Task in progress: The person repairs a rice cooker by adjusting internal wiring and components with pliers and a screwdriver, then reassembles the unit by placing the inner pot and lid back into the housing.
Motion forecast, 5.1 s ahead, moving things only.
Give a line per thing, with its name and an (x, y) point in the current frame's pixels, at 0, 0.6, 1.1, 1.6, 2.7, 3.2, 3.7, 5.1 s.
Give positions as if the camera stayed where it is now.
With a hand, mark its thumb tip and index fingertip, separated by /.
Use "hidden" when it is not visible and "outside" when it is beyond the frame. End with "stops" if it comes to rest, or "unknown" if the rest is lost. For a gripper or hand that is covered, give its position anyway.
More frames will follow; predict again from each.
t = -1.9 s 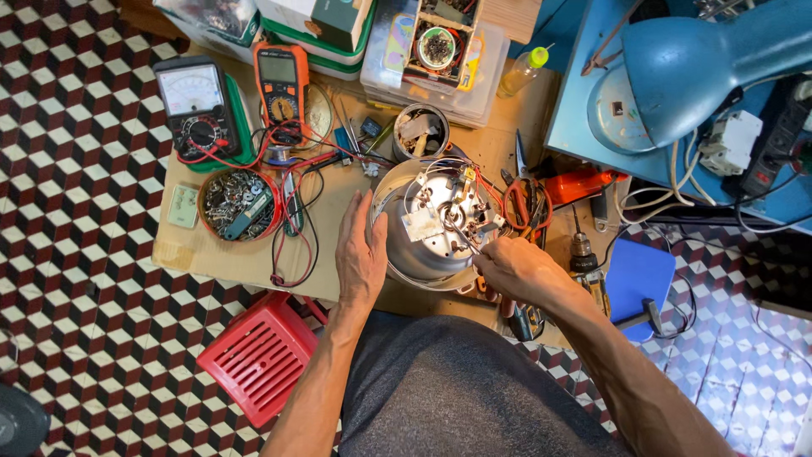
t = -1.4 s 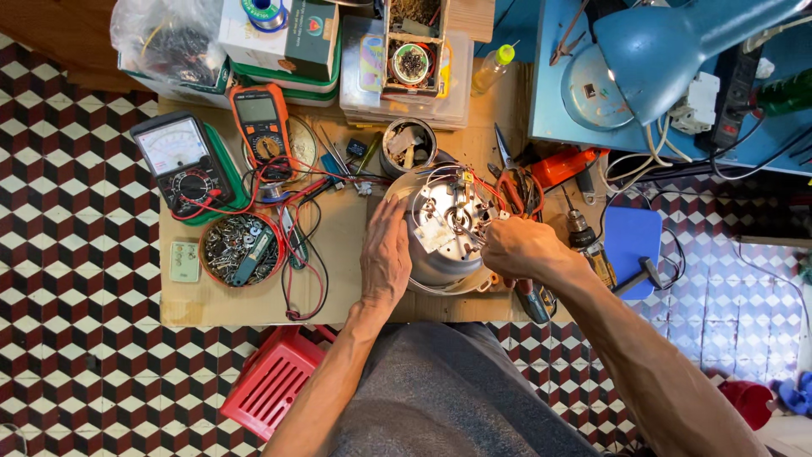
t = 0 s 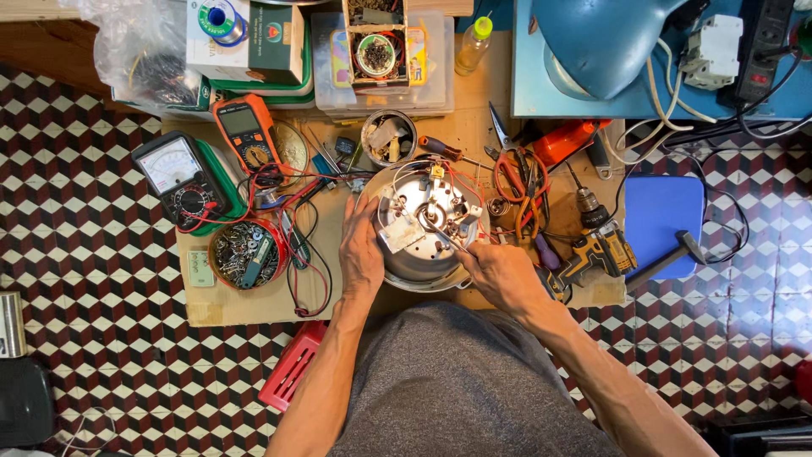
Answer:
round metal rice cooker body with wiring: (425, 225) (427, 226) (431, 227) (434, 216) (429, 228) (438, 223) (444, 224) (423, 234)
left hand: (368, 222)/(374, 201) (365, 234)/(380, 204) (374, 229)/(382, 204) (409, 254)/(407, 252) (439, 262)/(427, 265) (438, 266)/(424, 267) stops
right hand: (457, 257)/(470, 263) (458, 259)/(474, 267) (458, 254)/(467, 262) (460, 256)/(471, 260) (468, 256)/(481, 266) (464, 264)/(478, 270) (468, 266)/(483, 272) (466, 278)/(464, 270)

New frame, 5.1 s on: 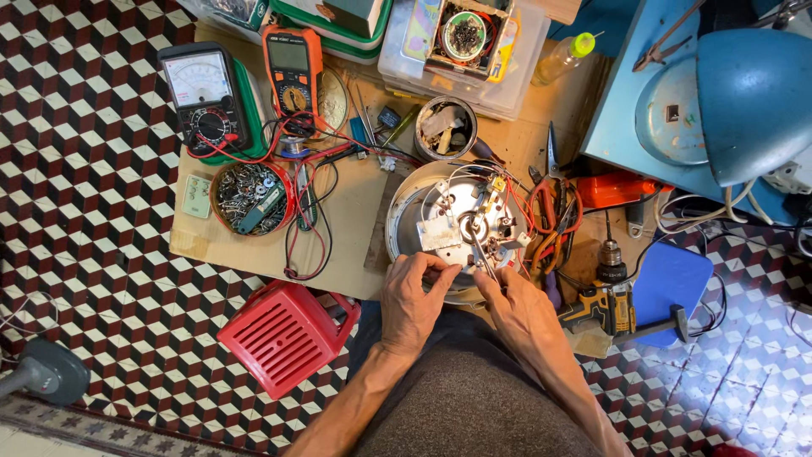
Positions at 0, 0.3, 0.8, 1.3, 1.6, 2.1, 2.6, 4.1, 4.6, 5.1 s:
left hand: (459, 271)/(441, 270) (456, 270)/(439, 269) (454, 268)/(438, 268) (456, 271)/(440, 269) (457, 270)/(441, 268) (464, 213)/(465, 206) (459, 222)/(467, 201) (459, 233)/(460, 203) (449, 256)/(444, 246) (468, 276)/(463, 257)
right hand: (484, 288)/(482, 277) (482, 278)/(475, 302) (482, 280)/(489, 292) (483, 277)/(486, 287) (483, 273)/(491, 285) (478, 273)/(488, 284) (482, 268)/(489, 278) (483, 273)/(492, 283) stops

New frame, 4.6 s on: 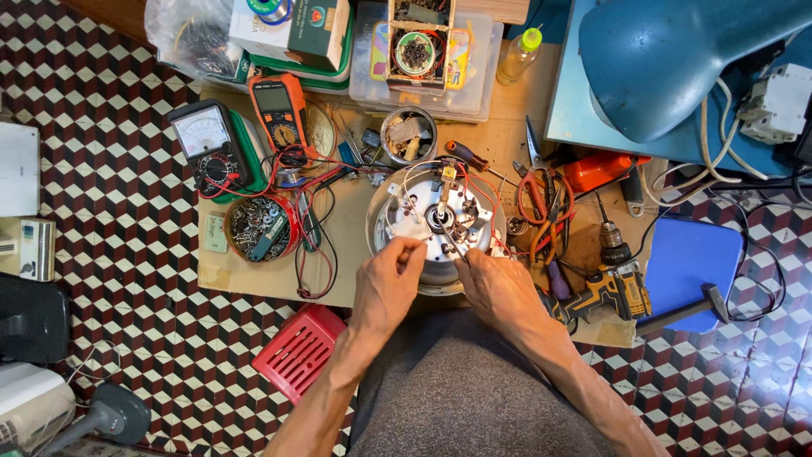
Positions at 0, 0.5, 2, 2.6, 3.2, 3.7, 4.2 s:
slim steel pliers: (454, 246) (454, 249) (462, 257) (463, 264) (455, 261) (453, 261) (452, 270)
thin metal tool with loop handle: hidden hidden hidden hidden hidden (520, 182) (554, 272)
left hand: (422, 250)/(419, 242) (444, 267)/(439, 251) (466, 267)/(479, 264) (467, 264)/(479, 270) (460, 270)/(472, 272) (458, 270)/(476, 281) (456, 276)/(470, 274)
right hand: (457, 262)/(474, 271) (456, 267)/(475, 276) (467, 290)/(476, 260) (563, 263)/(561, 259) (498, 197)/(513, 201) (509, 190)/(515, 192) (560, 251)/(542, 247)

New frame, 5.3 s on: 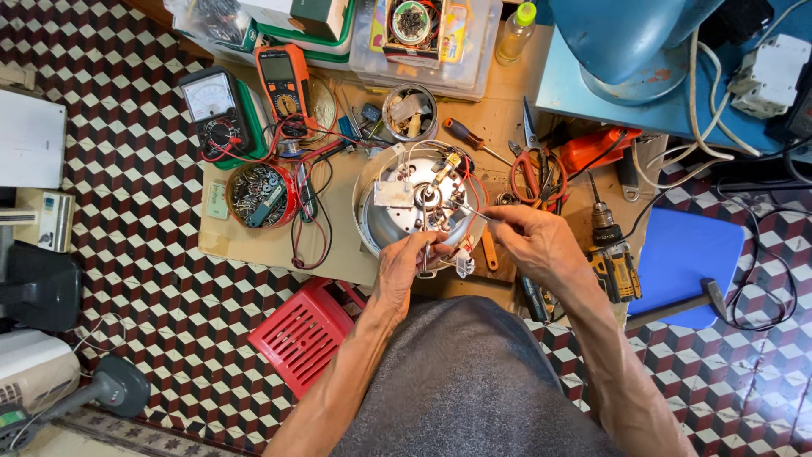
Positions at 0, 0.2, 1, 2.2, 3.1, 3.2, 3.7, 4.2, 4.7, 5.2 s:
thin metal tool with loop handle: (486, 217) (485, 202) (472, 199) (476, 218) (474, 217) (474, 218) (476, 217) (473, 220) (475, 218) (489, 204)
right hand: (496, 226)/(489, 214) (498, 211)/(495, 206) (479, 201)/(472, 199) (486, 212)/(482, 217) (484, 210)/(480, 215) (485, 211)/(478, 212) (490, 209)/(484, 210) (483, 212)/(481, 213) (482, 208)/(478, 214) (506, 205)/(497, 205)

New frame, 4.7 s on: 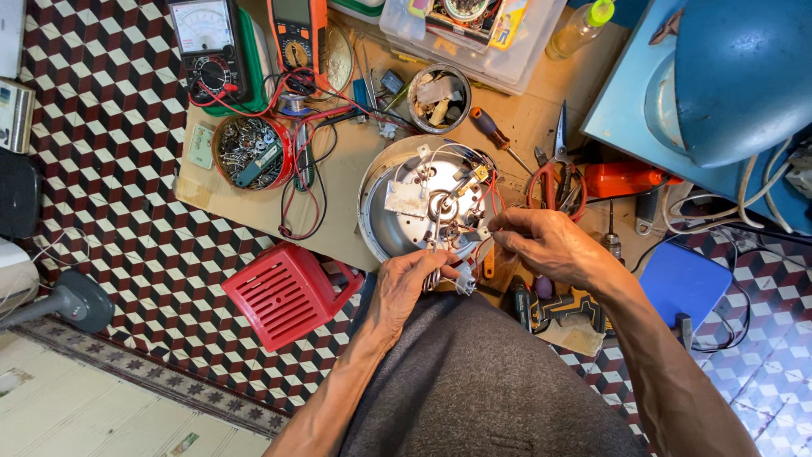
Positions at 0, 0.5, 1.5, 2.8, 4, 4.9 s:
round metal rice cooker body with wiring: (426, 206) (431, 204) (412, 221) (428, 213) stops
slim steel pliers: (435, 242) (435, 243) (425, 251) (425, 269) (435, 263) (435, 244)
thin metal tool with loop handle: (487, 240) (506, 229) (393, 211) (351, 226) (339, 180) (341, 197)
left hand: (438, 253)/(456, 267) (436, 251)/(453, 260) (438, 260)/(454, 262) (424, 249)/(441, 258) (437, 256)/(456, 256) (443, 255)/(457, 257)
right hand: (499, 234)/(491, 233) (527, 237)/(515, 230) (382, 236)/(391, 219) (381, 231)/(372, 221) (359, 209)/(369, 187) (363, 227)/(369, 207)

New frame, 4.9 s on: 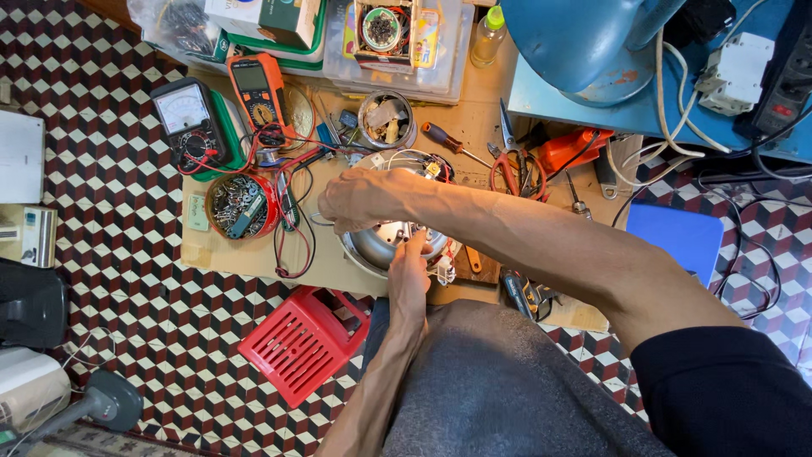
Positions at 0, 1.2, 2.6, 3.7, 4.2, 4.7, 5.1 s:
thin metal tool with loop handle: (324, 218) (323, 219) (336, 193) (349, 228) stops
left hand: (417, 244)/(431, 246) (416, 250)/(426, 254) (427, 255)/(426, 262) (426, 254)/(429, 257) (424, 248)/(438, 258) (425, 242)/(437, 248) (417, 237)/(433, 249)
right hand: (343, 233)/(346, 217) (333, 232)/(356, 227) (339, 208)/(351, 198) (439, 271)/(435, 274) (436, 280)/(430, 272) (520, 247)/(530, 246) (510, 207)/(531, 209)

